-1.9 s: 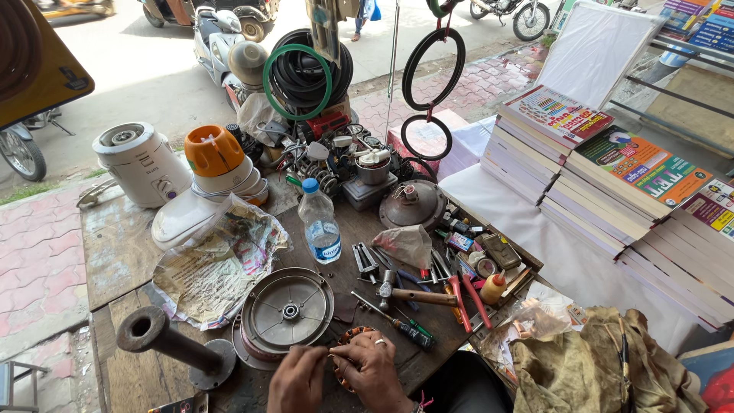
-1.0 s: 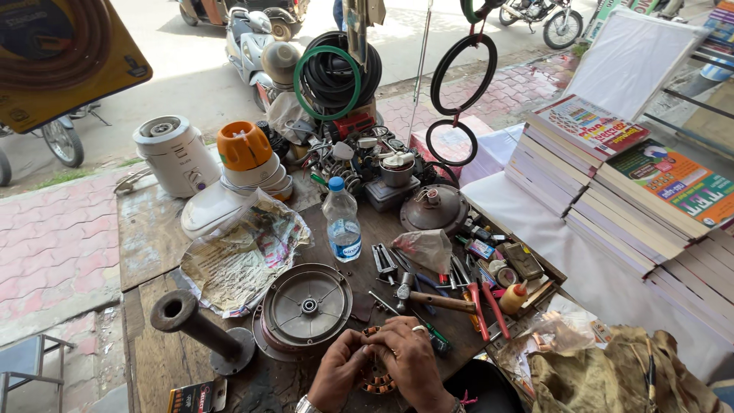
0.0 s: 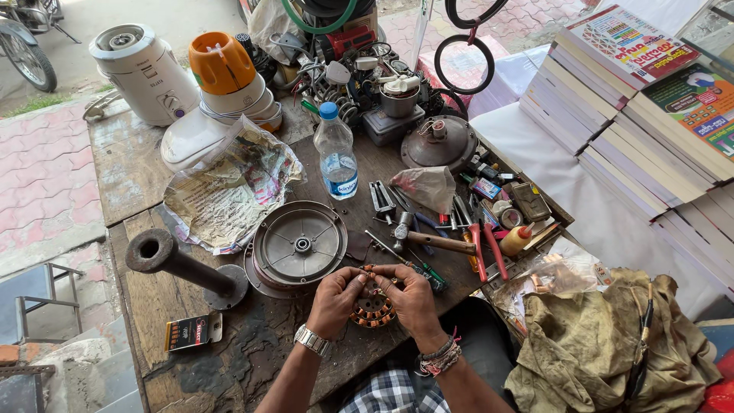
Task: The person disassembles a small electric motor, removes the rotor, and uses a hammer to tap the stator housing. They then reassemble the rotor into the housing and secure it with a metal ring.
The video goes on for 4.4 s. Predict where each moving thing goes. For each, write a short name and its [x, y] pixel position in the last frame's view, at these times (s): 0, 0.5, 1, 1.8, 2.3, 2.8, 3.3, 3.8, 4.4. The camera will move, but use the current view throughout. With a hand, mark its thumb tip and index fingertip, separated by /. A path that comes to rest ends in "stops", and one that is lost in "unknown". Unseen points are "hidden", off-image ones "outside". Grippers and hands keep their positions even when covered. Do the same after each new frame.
left hand: [365, 277]/[371, 276] [370, 281]/[367, 276] [369, 283]/[366, 278] [374, 301]/[375, 295] [369, 283]/[373, 285] [366, 280]/[371, 282] [371, 280]/[373, 281] [371, 278]/[373, 279] [380, 287]/[380, 283]
right hand: [376, 277]/[373, 268] [378, 281]/[374, 275] [375, 285]/[376, 274] [388, 299]/[379, 298] [380, 284]/[379, 276] [377, 287]/[374, 280] [385, 284]/[385, 278] [385, 289]/[378, 278] [390, 297]/[384, 280]

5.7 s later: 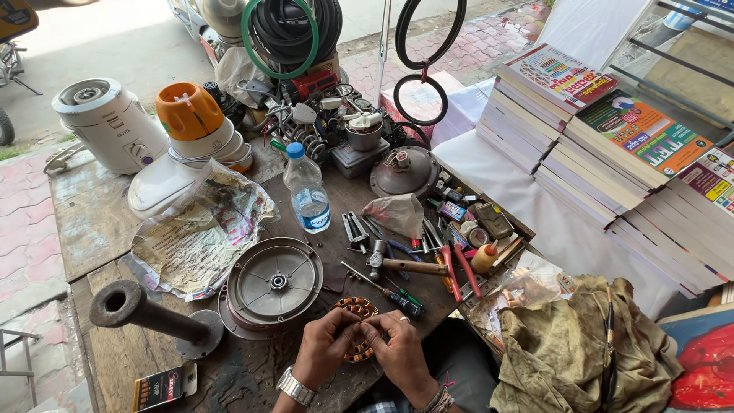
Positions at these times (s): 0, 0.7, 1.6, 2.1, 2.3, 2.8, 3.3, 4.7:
copper-wound motor stator with shaft: [356, 329] [352, 328] [352, 328] [352, 328] [352, 328] [353, 329] [390, 357] [404, 370]
left hand: [360, 327]/[358, 324] [328, 329]/[325, 321] [333, 348]/[337, 343] [248, 321]/[253, 321] [313, 332]/[311, 327] [355, 333]/[344, 317] [357, 323]/[364, 328] [302, 310]/[326, 311]
right hand: [365, 327]/[369, 327] [361, 344]/[356, 340] [355, 388]/[357, 380] [387, 335]/[392, 330] [405, 258]/[416, 254] [399, 386]/[395, 378] [432, 335]/[378, 337] [410, 391]/[420, 321]

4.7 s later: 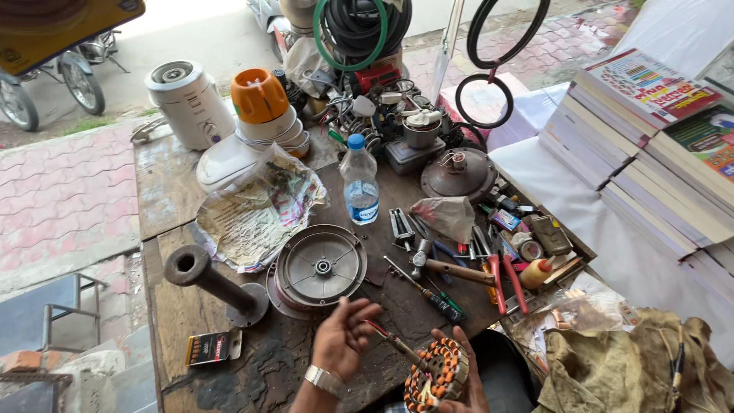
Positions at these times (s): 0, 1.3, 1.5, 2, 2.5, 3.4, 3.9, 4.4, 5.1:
copper-wound motor stator with shaft: [437, 374] [426, 360] [426, 360] [426, 356] [442, 354] [417, 356] [414, 348] [389, 329] [393, 336]
grey ribbed motor cover: [322, 266] [267, 378] stops
maroon motor housing: [309, 285] [309, 285] [309, 285] [308, 281] [335, 296] [369, 306] [388, 322] [389, 333] [393, 333]
pink-edged metal rotor ring: hidden [309, 278] [309, 278] [309, 275] [340, 293] [381, 306] [395, 326] [388, 330] [394, 336]
left hand: [341, 298]/[363, 302] [299, 403]/[300, 385] [288, 395]/[307, 386] [326, 296]/[325, 291] [345, 332]/[334, 314] [374, 351]/[363, 324] [379, 368]/[367, 327] [360, 366]/[364, 343] [371, 347]/[360, 320]
right hand: [441, 396]/[457, 327] [453, 358]/[435, 327] [453, 359]/[435, 327] [454, 355]/[435, 325] [435, 372]/[466, 312] [396, 392]/[426, 318] [395, 384]/[423, 299] [412, 341]/[459, 284] [420, 342]/[421, 311]

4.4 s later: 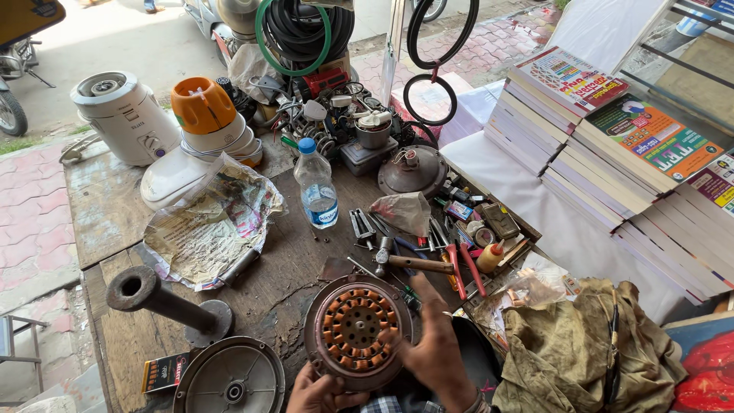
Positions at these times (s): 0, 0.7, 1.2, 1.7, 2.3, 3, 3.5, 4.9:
copper-wound motor stator with shaft: [359, 329] [363, 335] [364, 339] [381, 348] [426, 340] hidden hidden hidden
grey ribbed motor cover: [233, 389] [233, 389] [233, 389] [233, 389] [279, 341] [272, 276] stops
maroon motor housing: [358, 333] [364, 333] [363, 325] [374, 337] [417, 327] [359, 372] [359, 316] [361, 315]
pink-edged metal rotor ring: [359, 330] [364, 335] [365, 333] [380, 344] [425, 335] hidden hidden hidden
wooden-handled hammer: [411, 263] [411, 263] [411, 263] [411, 263] [411, 263] [411, 263] [411, 263] [402, 293]
left hand: [334, 370]/[336, 346] [341, 349]/[329, 324] [354, 345]/[323, 319] [321, 359]/[287, 328] [307, 375]/[314, 353] [314, 370]/[343, 353] [333, 327]/[330, 301] [339, 320]/[327, 308]
right hand: [381, 337]/[421, 276] [388, 337]/[388, 307] [377, 341]/[392, 309] [396, 348]/[400, 315] [440, 343]/[441, 313] [379, 394]/[378, 379] [384, 326]/[387, 300] [399, 328]/[407, 297]

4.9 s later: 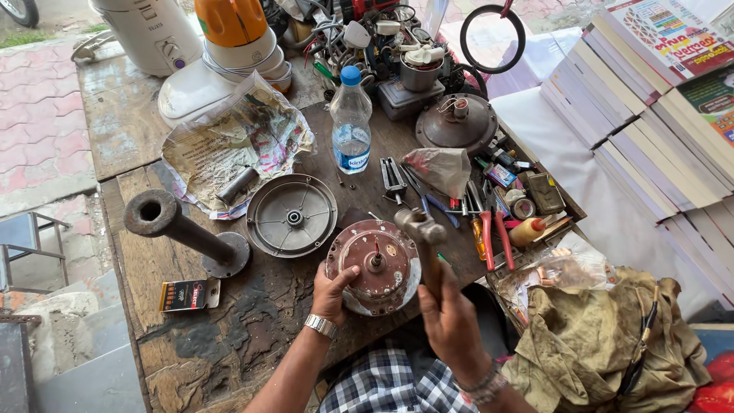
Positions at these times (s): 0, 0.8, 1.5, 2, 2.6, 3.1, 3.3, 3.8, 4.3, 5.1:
wooden-handled hammer: [428, 255] [403, 261] [393, 255] [455, 260] [413, 260] [401, 261] [395, 258] [453, 266] [460, 262] [405, 265]
right hand: [420, 289]/[433, 259] [408, 290]/[418, 260] [396, 284]/[408, 255] [442, 298]/[464, 262] [416, 289]/[433, 253] [404, 290]/[414, 255] [397, 288]/[406, 252] [440, 304]/[464, 267] [439, 299]/[461, 260] [403, 296]/[416, 258]

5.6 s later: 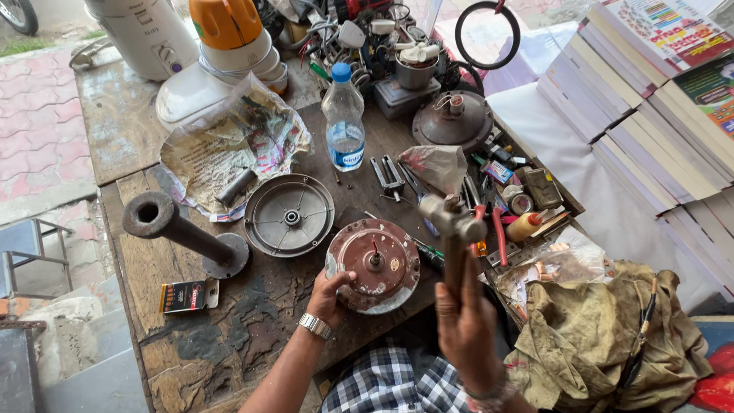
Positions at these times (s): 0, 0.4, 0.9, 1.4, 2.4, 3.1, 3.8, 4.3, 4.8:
maroon motor housing: [373, 265] [372, 266] [373, 265] [373, 265] [370, 265] [360, 265] [261, 340] [323, 289] [366, 264]
wooden-handled hammer: [454, 249] [442, 248] [400, 261] [421, 253] [419, 250] [436, 238] stops
left hand: [351, 275]/[351, 256] [351, 275]/[351, 256] [346, 267]/[352, 252] [349, 268]/[352, 254] [350, 269]/[348, 256] [340, 268]/[333, 253] [237, 355]/[221, 319] [302, 309]/[282, 288] [257, 328]/[237, 296]
right hand: [434, 288]/[460, 250] [436, 292]/[458, 254] [402, 292]/[412, 251] [423, 293]/[437, 251] [419, 279]/[427, 245] [400, 282]/[396, 276] [302, 338]/[298, 321] [368, 300]/[363, 275] [406, 286]/[400, 271]

